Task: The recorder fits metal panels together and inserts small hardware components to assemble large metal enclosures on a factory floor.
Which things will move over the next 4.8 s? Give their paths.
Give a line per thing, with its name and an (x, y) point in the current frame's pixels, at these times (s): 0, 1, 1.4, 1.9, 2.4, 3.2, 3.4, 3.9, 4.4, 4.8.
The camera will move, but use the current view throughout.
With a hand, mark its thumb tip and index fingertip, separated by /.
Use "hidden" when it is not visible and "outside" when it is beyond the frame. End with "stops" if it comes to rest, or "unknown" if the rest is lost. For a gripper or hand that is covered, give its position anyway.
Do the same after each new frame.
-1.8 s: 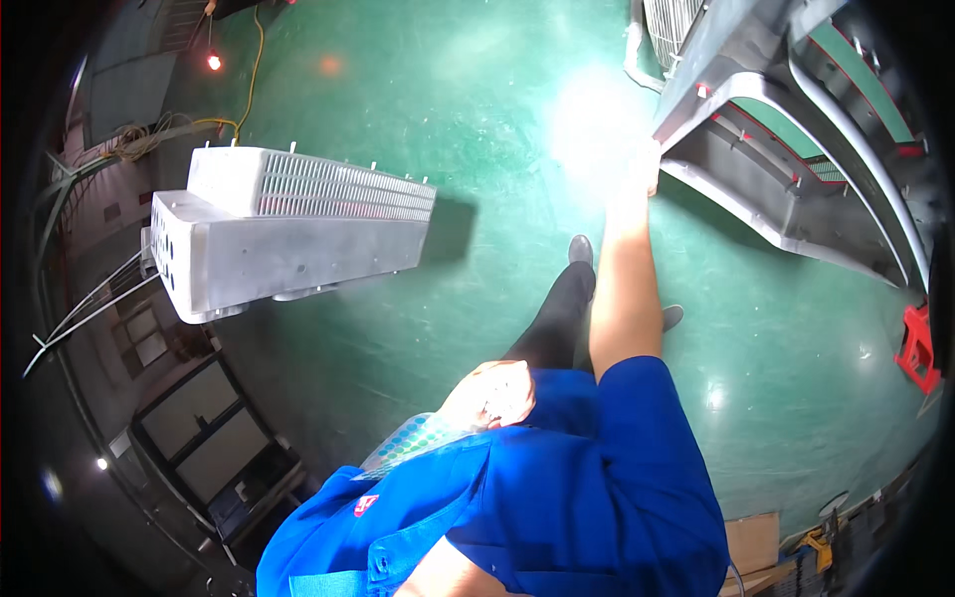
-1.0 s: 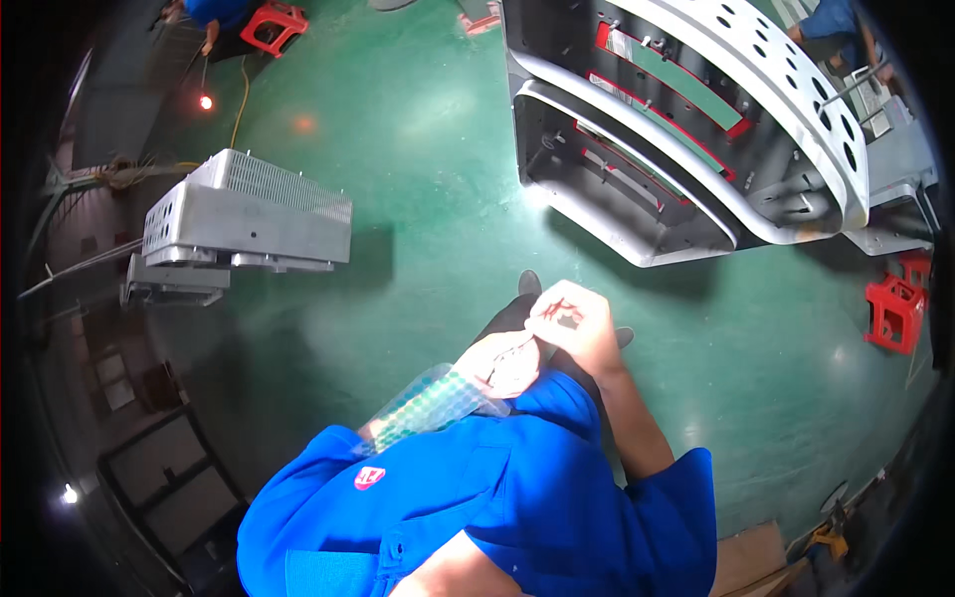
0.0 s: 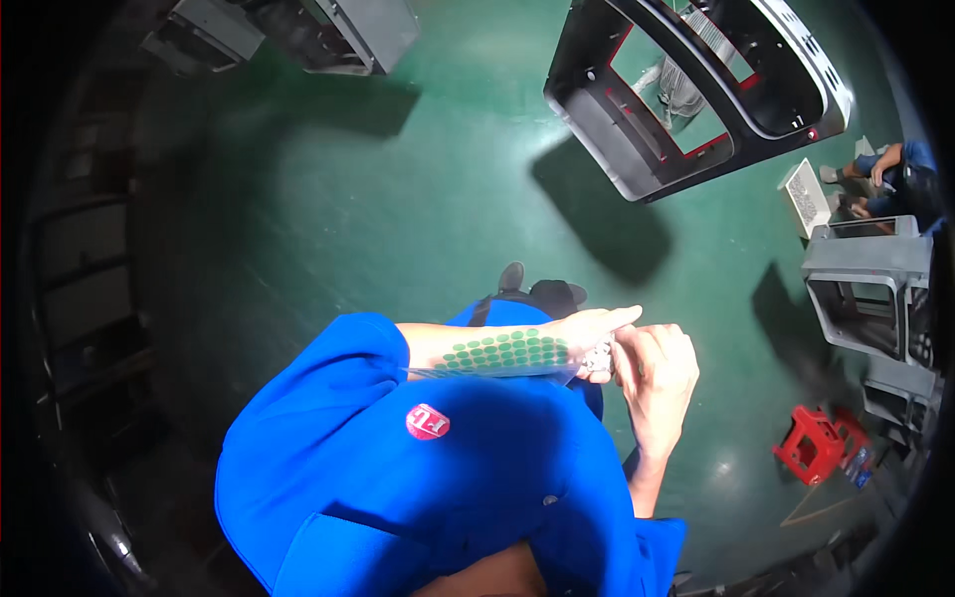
handful of small white plugs: (598, 357) (578, 442) (695, 465) (736, 441) (770, 360) (791, 268) (795, 248) (799, 230) (810, 224) (826, 247)
clear sheet of green dot stickers: (500, 355) (500, 426) (637, 464) (685, 466) (721, 393) (761, 308) (772, 295) (781, 277) (787, 277) (809, 265)
left hand: (639, 303)/(629, 356) (616, 423)/(598, 454) (715, 457)/(696, 474) (755, 425)/(742, 442) (780, 341)/(778, 360) (799, 247)/(797, 264) (800, 227)/(801, 244) (802, 205)/(805, 223) (817, 207)/(817, 218) (842, 249)/(840, 253)
right hand: (623, 346)/(631, 336) (602, 451)/(605, 444) (714, 491)/(722, 487) (744, 466)/(749, 461) (834, 356)/(837, 357) (886, 325)/(886, 331) (885, 328)/(885, 334) (884, 326)/(886, 330) (891, 327)/(891, 326) (899, 336)/(902, 336)

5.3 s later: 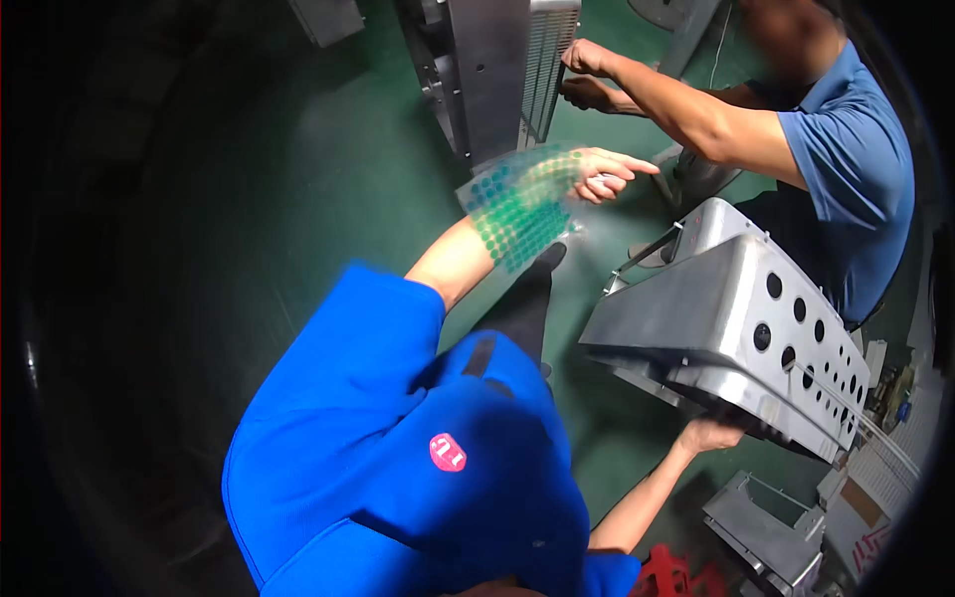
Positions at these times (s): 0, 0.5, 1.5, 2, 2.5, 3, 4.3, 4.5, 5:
handful of small white plugs: (600, 182) (612, 227) (628, 279) (604, 309) (574, 325) (492, 407) (530, 288) stops
clear sheet of green dot stickers: (522, 206) (552, 257) (559, 287) (534, 317) (507, 336) (431, 427) (473, 299) stops
grey metal enclosure with red-taped openings: (731, 328) (724, 331) (742, 343) (715, 360) (688, 378) (643, 390) (609, 338) (599, 333) (581, 263)
left hand: (635, 186)/(656, 184) (647, 220)/(641, 231) (645, 282)/(667, 272) (619, 314)/(642, 303) (602, 333)/(622, 313) (521, 395)/(514, 406) (547, 291)/(557, 286) (549, 298)/(559, 293) (551, 303)/(557, 300)
right hand: (731, 394)/(752, 396) (736, 382)/(743, 388) (646, 312)/(648, 302) (635, 329)/(635, 326) (622, 339)/(622, 335) (496, 423)/(508, 424) (497, 368)/(499, 366) (507, 335)/(512, 334) (543, 322)/(545, 322)

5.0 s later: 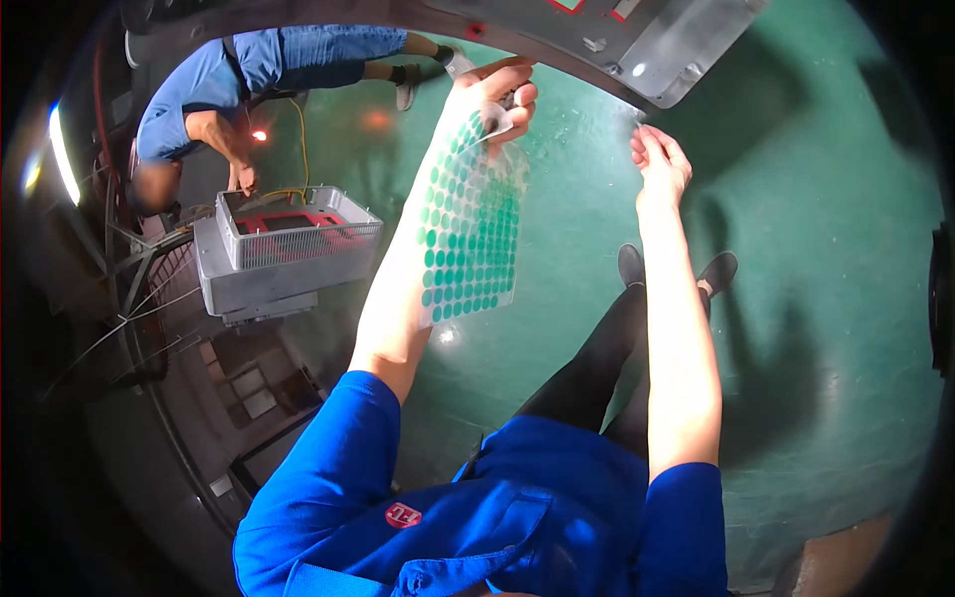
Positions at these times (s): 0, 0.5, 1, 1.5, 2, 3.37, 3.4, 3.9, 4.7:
handful of small white plugs: (506, 101) (491, 126) (492, 150) (511, 182) (499, 204) hidden hidden (549, 201) (539, 189)
clear sheet of green dot stickers: (472, 231) (457, 250) (475, 275) (494, 301) (469, 303) (486, 277) (489, 264) (531, 282) (527, 277)
grey metal enclosure with red-taped openings: (507, 30) (403, 50) (372, 83) (366, 86) (358, 107) (339, 116) (349, 104) (376, 102) (390, 58)
left hand: (528, 71)/(542, 67) (508, 90)/(528, 85) (503, 108)/(521, 105) (510, 131)/(532, 126) (500, 173)/(515, 175) (529, 166)/(548, 191) (532, 172)/(554, 191) (548, 169)/(567, 183) (549, 165)/(552, 190)
right hand: (642, 130)/(644, 128) (626, 108)/(630, 106) (612, 101)/(617, 104) (523, 155)/(531, 133) (501, 192)/(504, 176) (500, 91)/(490, 91) (499, 86)/(489, 86) (495, 91)/(499, 86) (502, 77)/(495, 73)

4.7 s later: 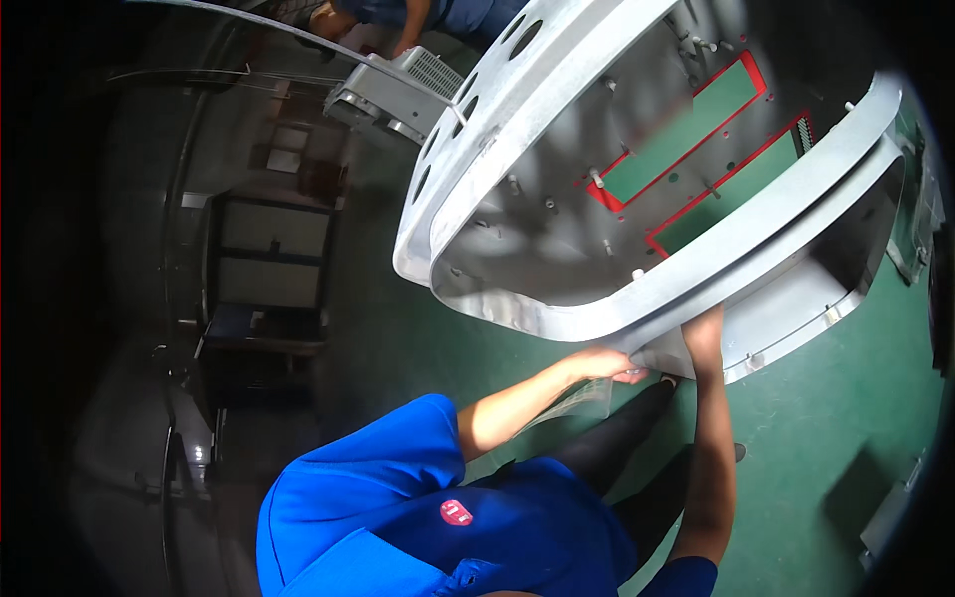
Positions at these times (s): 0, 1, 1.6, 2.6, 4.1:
handful of small white plugs: (627, 372) hidden hidden (638, 389) (538, 138)
clear sheet of green dot stickers: (571, 406) (569, 416) hidden (605, 421) (529, 230)
grey metal enclosure with red-taped openings: (657, 194) (696, 195) (675, 214) (733, 189) (669, 146)
left hand: (645, 368)/(631, 380) (662, 372)/(632, 387) (673, 400)/(646, 416) (659, 386)/(674, 359) (535, 107)/(550, 84)
right hand: (689, 294)/(690, 285) (656, 378)/(658, 372) (631, 255)/(628, 243) (620, 209)/(625, 181) (578, 29)/(587, 31)

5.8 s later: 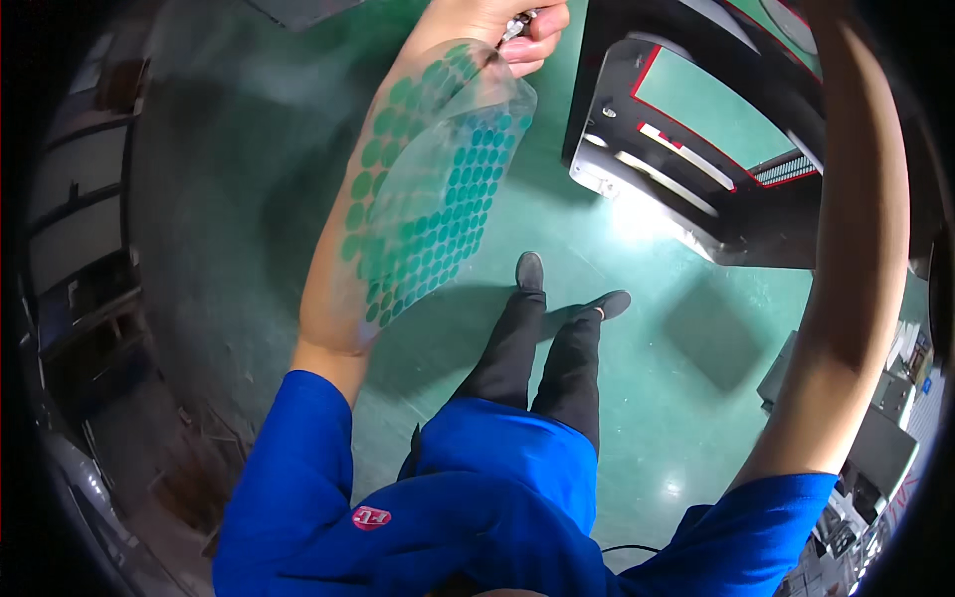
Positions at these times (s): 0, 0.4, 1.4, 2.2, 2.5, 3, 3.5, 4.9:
handful of small white plugs: (516, 25) (518, 102) (517, 183) (495, 195) (498, 231) (509, 244) (510, 248) (598, 364)
clear sheet of green dot stickers: (433, 187) (441, 243) (459, 251) (435, 246) (447, 281) (469, 290) (480, 302) (554, 410)
grey metal enclosure with red-taped openings: (716, 134) (692, 114) (613, 63) (597, 42) (596, 54) (523, 15) (469, 26) (801, 276)
left hand: outside (561, 73)/(570, 45) (532, 162)/(519, 181) (525, 187)/(527, 176) (528, 219)/(526, 210) (535, 235)/(527, 193) (534, 233)/(518, 189) (621, 345)/(630, 335)

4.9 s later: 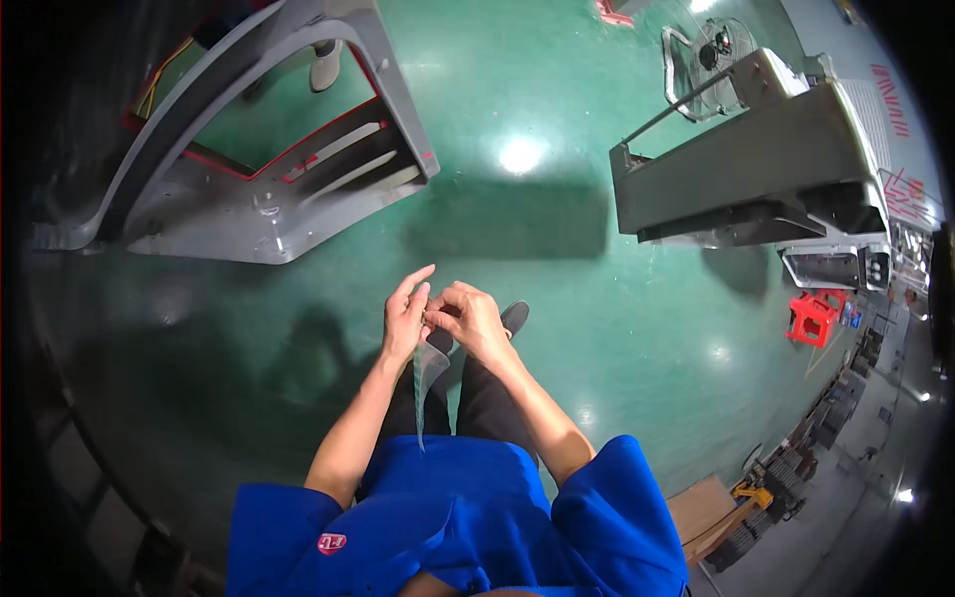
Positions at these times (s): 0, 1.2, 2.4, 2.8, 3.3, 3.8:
handful of small white plugs: (425, 318) (704, 218) (732, 237) (712, 212) (701, 195) (691, 209)
clear sheet of green dot stickers: (424, 388) (669, 289) (703, 299) (680, 291) (667, 280) (667, 303)
grey metal enclosure with red-taped openings: (746, 164) (746, 164) (749, 155) (698, 142) (687, 133) (692, 121)
left hand: (424, 285)/(432, 268) (729, 210)/(714, 174) (754, 230)/(742, 187) (740, 204)/(726, 160) (725, 181)/(715, 143) (717, 183)/(701, 145)
right hand: (431, 318)/(437, 307) (766, 274)/(766, 269) (809, 204)/(820, 205) (728, 268)/(739, 261) (695, 298)/(698, 292) (743, 237)/(742, 229)

